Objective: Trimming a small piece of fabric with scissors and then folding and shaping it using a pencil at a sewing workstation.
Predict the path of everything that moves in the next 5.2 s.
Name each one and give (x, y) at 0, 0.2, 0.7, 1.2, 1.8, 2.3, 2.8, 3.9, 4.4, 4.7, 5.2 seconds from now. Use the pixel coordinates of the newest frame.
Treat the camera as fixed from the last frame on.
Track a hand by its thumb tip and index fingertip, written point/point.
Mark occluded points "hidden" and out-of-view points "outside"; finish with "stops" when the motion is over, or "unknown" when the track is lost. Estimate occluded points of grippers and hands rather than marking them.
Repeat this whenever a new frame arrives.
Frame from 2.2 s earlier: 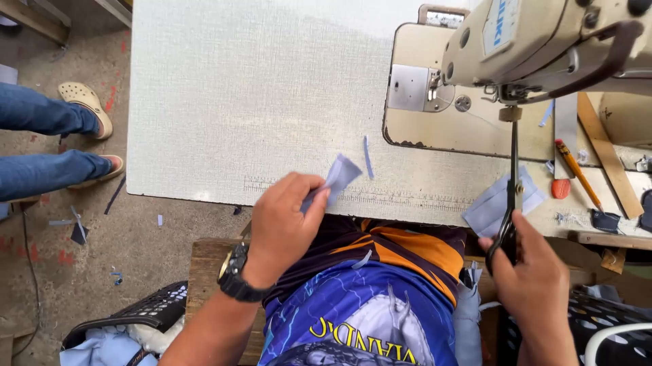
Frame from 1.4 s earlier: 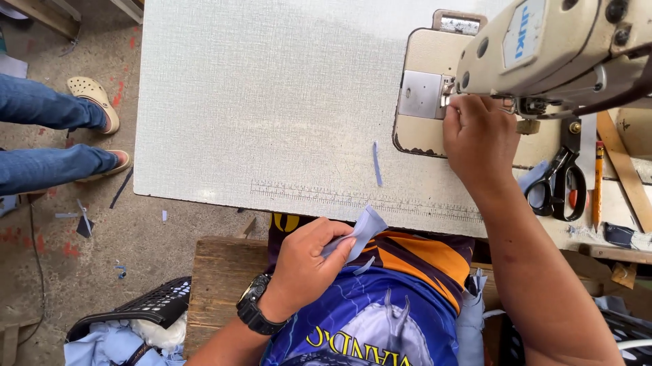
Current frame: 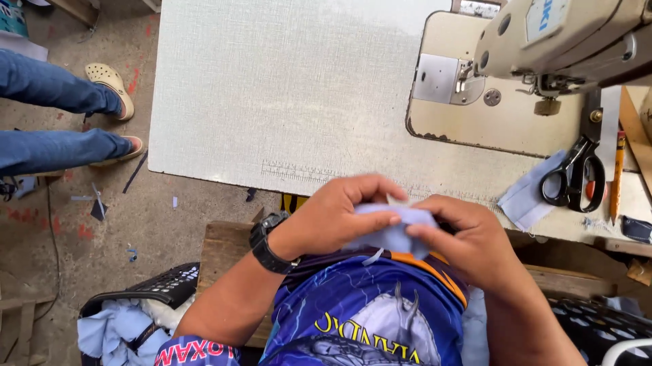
light blue sewn fabric piece: (395, 228) (413, 200) (398, 219) (386, 218) (378, 236) (381, 247) (381, 243) (379, 230) (370, 220) (375, 224) (396, 230)
left hand: (394, 217)/(403, 199) (392, 223)/(398, 189) (400, 231)/(397, 231) (392, 217)/(386, 206) (397, 232)/(396, 220) (402, 242)/(405, 231) (398, 239)/(401, 226) (402, 226)/(394, 213) (387, 210)/(378, 202) (386, 215)/(383, 207) (394, 239)/(395, 230)
right hand: (408, 232)/(406, 220) (446, 215)/(447, 212) (395, 245)/(429, 204) (393, 245)/(391, 233) (400, 257)/(397, 236) (411, 234)/(411, 233) (432, 226)/(427, 217) (404, 245)/(412, 222) (382, 239)/(386, 231) (383, 232)/(386, 229) (418, 220)/(411, 222)

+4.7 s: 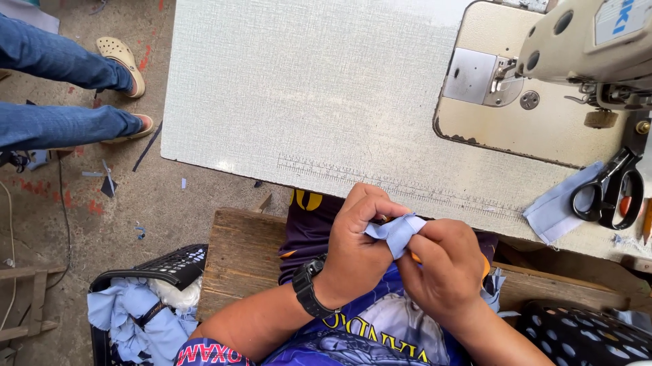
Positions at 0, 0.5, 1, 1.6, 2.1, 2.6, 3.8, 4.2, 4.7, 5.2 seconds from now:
light blue sewn fabric piece: (397, 232) (418, 240) (423, 229) (424, 226) (426, 221) (436, 224) (422, 256) (424, 243) (439, 259) (430, 299)
left hand: (410, 224)/(408, 217) (416, 250)/(418, 240) (417, 246)/(418, 245) (416, 242)/(416, 237) (417, 227)/(409, 218) (411, 221)/(400, 178) (430, 238)/(419, 227) (407, 229)/(414, 208) (420, 242)/(431, 225) (425, 295)/(431, 276)
right hand: (404, 240)/(407, 238) (442, 231)/(435, 232) (454, 243)/(444, 211) (450, 231)/(458, 221) (445, 243)/(457, 221) (457, 241)/(464, 222) (435, 256)/(444, 238) (411, 260)/(464, 229) (458, 262)/(465, 248) (446, 295)/(458, 283)

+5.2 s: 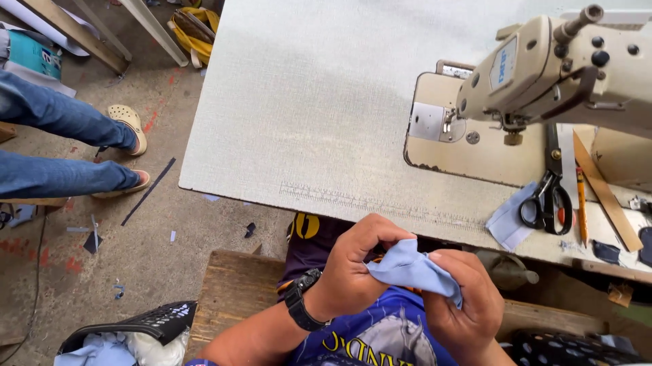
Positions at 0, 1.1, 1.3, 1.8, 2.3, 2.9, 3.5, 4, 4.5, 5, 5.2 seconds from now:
light blue sewn fabric piece: (414, 269) (450, 262) (471, 252) (453, 243) (437, 229) (444, 228) (455, 239) (457, 239) (457, 237) (450, 206) (444, 221)
left hand: (408, 260)/(411, 243) (444, 257)/(431, 250) (436, 265)/(436, 258) (439, 248)/(435, 208) (432, 223)/(422, 230) (440, 215)/(440, 220) (447, 235)/(449, 224) (439, 229)/(442, 227) (451, 235)/(448, 232) (433, 202)/(432, 174) (445, 235)/(436, 182)
right hand: (426, 270)/(435, 258) (463, 274)/(458, 277) (494, 248)/(494, 241) (461, 244)/(456, 223) (455, 225)/(455, 206) (468, 210)/(459, 205) (477, 210)/(469, 210) (466, 199)/(460, 199) (456, 204)/(456, 205) (469, 227)/(467, 221) (468, 236)/(462, 232)

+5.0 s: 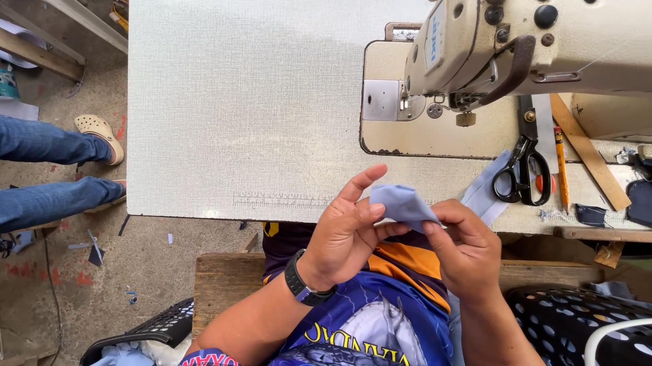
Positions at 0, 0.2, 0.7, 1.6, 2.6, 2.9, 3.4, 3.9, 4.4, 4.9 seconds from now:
light blue sewn fabric piece: (404, 205) (400, 223) (428, 238) (377, 209) (386, 220) (410, 230) (408, 250) (413, 264) stops
orange pencil: (562, 170) (562, 170) (562, 170) (603, 256) (439, 270) (440, 273) (432, 282) (437, 282) stops
left hand: (381, 208)/(384, 171) (397, 243)/(383, 185) (423, 242)/(424, 238) (374, 176)/(387, 200) (370, 184)/(378, 197) (387, 212)/(401, 219) (410, 229)/(402, 237) (419, 242)/(419, 249) (410, 231)/(421, 228) (410, 229)/(420, 239)
right hand: (428, 225)/(426, 218) (426, 237)/(419, 233) (457, 227)/(465, 207) outside/(613, 261) (456, 290)/(451, 280) (437, 277)/(440, 259) (429, 288)/(432, 266) (437, 290)/(437, 270) (430, 282)/(438, 265) (433, 285)/(441, 271)

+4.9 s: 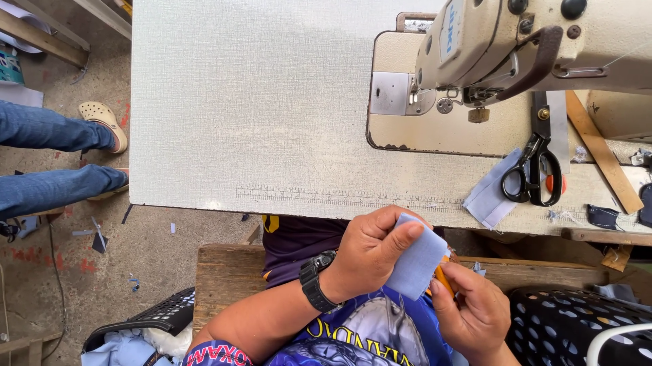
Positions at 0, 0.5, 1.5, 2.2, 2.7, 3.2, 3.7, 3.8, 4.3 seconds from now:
light blue sewn fabric piece: (419, 257) (418, 271) (412, 266) (412, 270) (413, 268) (398, 233) (409, 254) (411, 257) (432, 238)
orange pencil: (442, 277) (449, 286) (445, 282) (447, 285) (437, 284) (457, 266) (471, 255) (472, 249) (512, 230)
left hand: (418, 226)/(427, 236) (426, 244)/(436, 244) (417, 232)/(429, 234) (424, 244)/(431, 242) (420, 236)/(434, 240) (400, 211)/(410, 218) (412, 234)/(414, 233) (413, 235)/(419, 237) (406, 237)/(413, 217)
right hand: (437, 282)/(446, 269) (443, 291)/(447, 276) (445, 294)/(441, 282) (438, 288)/(446, 273) (437, 289)/(431, 275) (455, 280)/(458, 274) (432, 249)/(433, 242) (432, 246)/(433, 231) (469, 216)/(472, 214)

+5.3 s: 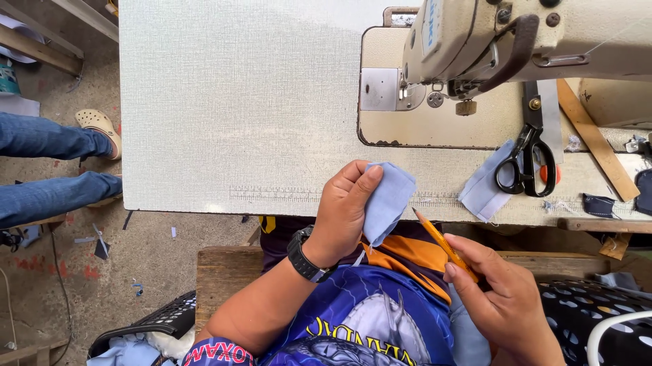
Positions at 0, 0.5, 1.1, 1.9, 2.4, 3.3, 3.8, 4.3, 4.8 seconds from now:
light blue sewn fabric piece: (386, 201) (409, 232) (416, 257) (417, 250) (412, 269) (382, 247) (404, 260) (431, 240) (426, 239)
orange pencil: (448, 249) (442, 269) (442, 280) (445, 281) (442, 283) (429, 262) (462, 242) (508, 217) (497, 212)
left hand: (378, 170)/(381, 179) (407, 206)/(404, 212) (415, 233)/(414, 231) (408, 230)/(419, 238) (405, 241)/(425, 235) (389, 216)/(397, 216) (410, 241)/(405, 243) (400, 242)/(396, 248) (396, 236)/(383, 243)
right hand: (453, 269)/(453, 235) (446, 284)/(439, 251) (440, 276)/(439, 251) (436, 276)/(437, 250) (438, 290)/(429, 267) (439, 276)/(432, 258) (431, 240)/(424, 239) (465, 217)/(469, 217) (462, 217)/(459, 214)

